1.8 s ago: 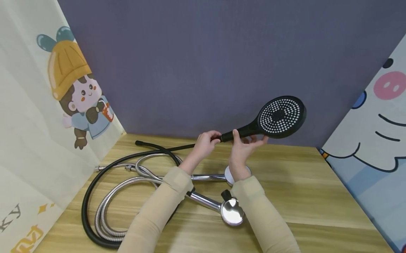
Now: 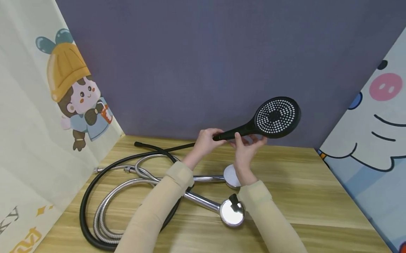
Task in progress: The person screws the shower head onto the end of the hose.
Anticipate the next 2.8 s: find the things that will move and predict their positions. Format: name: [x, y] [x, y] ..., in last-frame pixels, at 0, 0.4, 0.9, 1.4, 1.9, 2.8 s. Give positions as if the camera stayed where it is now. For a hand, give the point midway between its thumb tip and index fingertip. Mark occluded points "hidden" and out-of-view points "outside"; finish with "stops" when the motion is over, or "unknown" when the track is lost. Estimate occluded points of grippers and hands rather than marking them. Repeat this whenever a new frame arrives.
black shower head: [265, 121] [263, 123] [263, 129] [262, 137] [260, 140] [257, 147]
left hand: [228, 138] [225, 136] [225, 138] [225, 142] [224, 145] [200, 146]
right hand: [253, 131] [257, 133] [284, 139] [292, 142] [289, 145] [283, 151]

